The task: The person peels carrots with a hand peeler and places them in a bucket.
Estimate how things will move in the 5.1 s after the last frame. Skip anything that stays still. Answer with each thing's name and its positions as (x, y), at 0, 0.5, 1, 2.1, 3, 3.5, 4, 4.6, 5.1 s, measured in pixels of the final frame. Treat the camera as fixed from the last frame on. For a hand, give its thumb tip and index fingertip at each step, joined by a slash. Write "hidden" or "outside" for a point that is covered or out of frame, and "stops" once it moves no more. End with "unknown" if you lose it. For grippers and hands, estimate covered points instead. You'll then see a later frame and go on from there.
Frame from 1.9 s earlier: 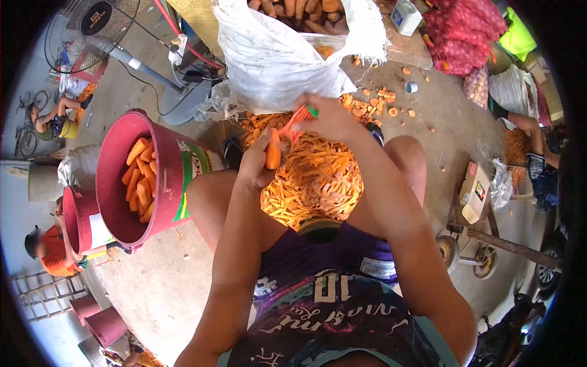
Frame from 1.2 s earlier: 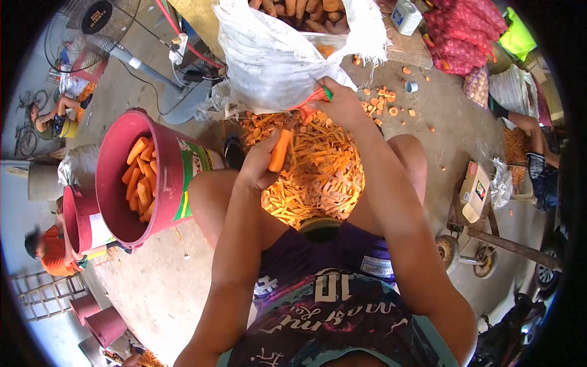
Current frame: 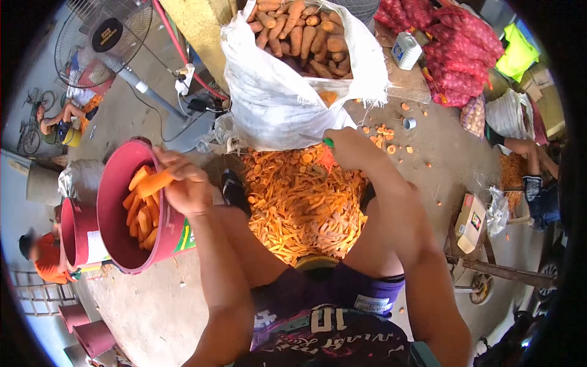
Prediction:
orange hand peeler: (327, 159) (332, 163) (339, 162) (291, 185) (308, 176) (304, 175) (296, 184) (294, 184) (299, 171)
green-handled knife: (327, 142) (329, 148) (335, 147) (302, 171) (326, 161) (319, 162) (310, 169) (307, 171) (316, 161)
carrot: hidden hidden hidden (268, 171) (270, 183) (291, 188) (282, 188) (279, 190) (275, 190)
left hand: (159, 166)/(157, 152) (290, 57)/(290, 74) (333, 86)/(329, 73) (279, 173)/(273, 175) (262, 163)/(275, 161) (283, 166)/(298, 165) (275, 168)/(290, 172) (273, 170)/(286, 166) (268, 171)/(281, 171)
right hand: (335, 150)/(328, 144) (336, 152)/(332, 149) (348, 149)/(337, 145) (302, 179)/(298, 166) (312, 182)/(315, 164) (304, 181)/(306, 160) (298, 189)/(301, 163) (295, 192)/(298, 171) (299, 179)/(305, 158)

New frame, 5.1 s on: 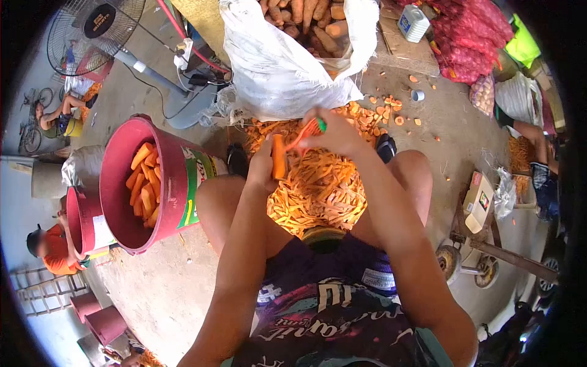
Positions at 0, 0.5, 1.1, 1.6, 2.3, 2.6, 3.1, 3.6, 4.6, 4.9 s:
orange hand peeler: (304, 136) (313, 121) (305, 134) (319, 117) (313, 132) (305, 147) (300, 152) (291, 157) (304, 147) (285, 156)
green-handled knife: (322, 125) (334, 112) (325, 123) (338, 109) (335, 122) (320, 134) (314, 139) (305, 144) (312, 134) (287, 150)
carrot: (279, 157) (280, 159) (277, 160) (284, 168) (279, 162) (289, 165) (286, 167) (274, 169) (269, 158) (266, 143)
left hand: (271, 137)/(285, 137) (271, 137)/(286, 138) (269, 137)/(284, 142) (279, 139)/(297, 146) (271, 136)/(288, 144) (282, 137)/(299, 143) (280, 138)/(298, 140) (264, 139)/(284, 149) (255, 133)/(270, 135) (258, 131)/(261, 130)
right hand: (303, 144)/(309, 123) (314, 125)/(325, 109) (306, 139)/(314, 119) (316, 126)/(325, 110) (312, 140)/(320, 118) (304, 154)/(307, 132) (302, 161)/(305, 138) (292, 166)/(294, 144) (311, 141)/(308, 129) (294, 151)/(290, 139)

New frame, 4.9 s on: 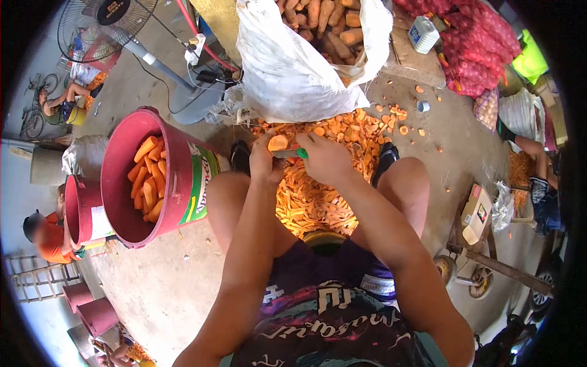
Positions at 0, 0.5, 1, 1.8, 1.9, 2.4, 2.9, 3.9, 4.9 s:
orange hand peeler: (295, 160) (307, 149) (345, 150) (330, 146) (328, 145) (317, 143) (310, 167) (306, 156) (325, 125)
green-handled knife: (297, 153) (309, 140) (348, 135) (345, 123) (344, 123) (329, 128) (313, 148) (321, 142) (344, 118)
carrot: (278, 145) (289, 148) (133, 172) hidden hidden hidden hidden hidden hidden
large carrot: hidden hidden hidden hidden hidden (274, 109) (277, 146) (290, 156) (291, 166)
left hand: (269, 132)/(272, 131) (280, 138)/(280, 138) (160, 124)/(162, 105) (367, 41)/(356, 32) (367, 37)/(359, 26) (285, 115)/(269, 119) (290, 154)/(275, 150) (280, 139)/(282, 127) (292, 143)/(303, 139)
right hand: (305, 154)/(301, 142) (314, 143)/(314, 130) (357, 143)/(352, 136) (356, 127)/(354, 126) (354, 128)/(353, 126) (327, 133)/(326, 126) (316, 157)/(314, 149) (305, 163)/(310, 139) (322, 134)/(333, 118)

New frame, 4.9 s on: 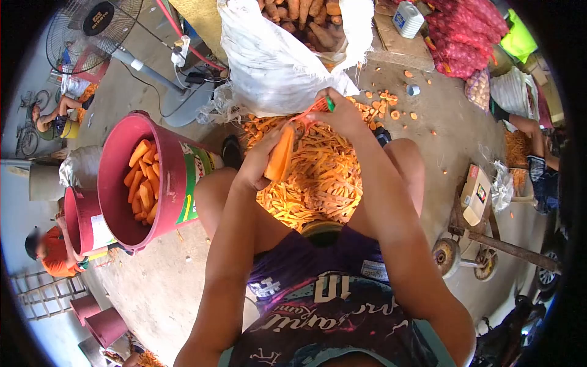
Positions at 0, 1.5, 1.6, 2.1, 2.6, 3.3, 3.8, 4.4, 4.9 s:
orange hand peeler: (312, 111) (310, 101) (299, 113) (309, 101) (288, 137) (302, 115) (299, 121) (303, 110) (304, 117)
green-handled knife: (329, 103) (331, 96) (321, 105) (328, 96) (305, 124) (320, 107) (316, 112) (323, 103) (323, 108)
large carrot: (280, 153) (271, 149) (264, 143) (276, 152) (270, 143) (277, 151) (275, 150) (275, 156) (275, 156)
left hand: (278, 130)/(290, 126) (262, 125)/(277, 125) (256, 125)/(270, 123) (270, 128)/(284, 126) (260, 122)/(273, 117) (270, 126)/(286, 128) (269, 126)/(286, 128) (271, 129)/(287, 136) (271, 129)/(287, 135)
right hand: (308, 119)/(319, 104) (309, 103)/(317, 92) (302, 115)/(308, 101) (303, 108)/(313, 94) (287, 140)/(284, 123) (300, 124)/(300, 106) (297, 125)/(298, 108) (303, 114)/(308, 101) (305, 123)/(309, 107)

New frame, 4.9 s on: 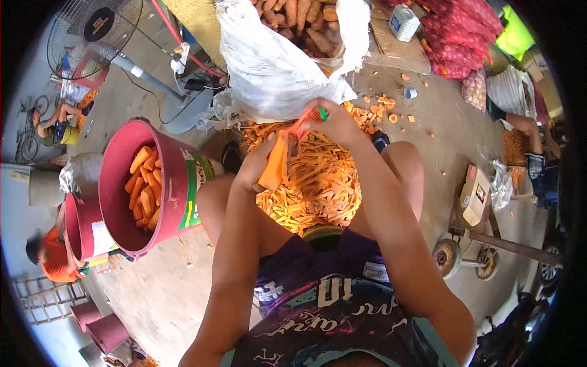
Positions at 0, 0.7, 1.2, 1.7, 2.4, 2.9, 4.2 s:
orange hand peeler: (304, 122) (301, 144) (316, 139) (300, 143) (346, 138) (340, 133) hidden
green-handled knife: (322, 113) (308, 132) (317, 126) (305, 133) (339, 126) (327, 122) (314, 143)
large carrot: (275, 161) (275, 147) (293, 154) (284, 136) hidden hidden hidden
left hand: (271, 135)/(287, 140) (259, 130)/(284, 132) (279, 136)/(302, 154) (293, 139)/(281, 133) (213, 107)/(219, 101) (313, 13)/(307, 0) (278, 139)/(285, 150)
right hand: (304, 128)/(308, 113) (309, 140)/(303, 127) (320, 131)/(321, 122) (305, 141)/(303, 132) (353, 131)/(346, 125) (346, 126)/(338, 124) (325, 151)/(324, 149)

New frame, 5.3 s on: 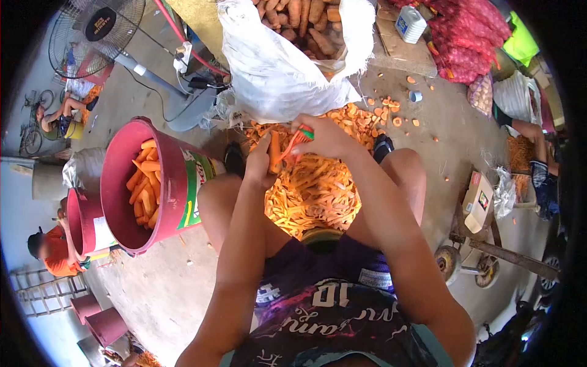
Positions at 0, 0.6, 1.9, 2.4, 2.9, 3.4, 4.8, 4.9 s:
orange hand peeler: (294, 145) (293, 150) (300, 142) (293, 152) (301, 136) (307, 127) (296, 151) (305, 132)
green-handled knife: (307, 134) (306, 136) (311, 131) (304, 139) (317, 127) (323, 119) (308, 137) (321, 122)
slender carrot: (274, 152) (279, 153) (285, 158) (280, 156) (275, 159) (279, 161) (283, 162) (283, 168)
left hand: (267, 133)/(281, 134) (273, 135)/(286, 135) (282, 137)/(294, 137) (272, 138)/(285, 140) (269, 138)/(283, 144) (270, 141)/(284, 146) (276, 139)/(291, 145) (280, 142)/(293, 150)
right hand: (296, 148)/(299, 125) (297, 152)/(297, 131) (300, 151)/(300, 129) (295, 158)/(296, 135) (304, 139)/(312, 118) (307, 134)/(315, 114) (298, 159)/(296, 135) (305, 144)/(306, 120)

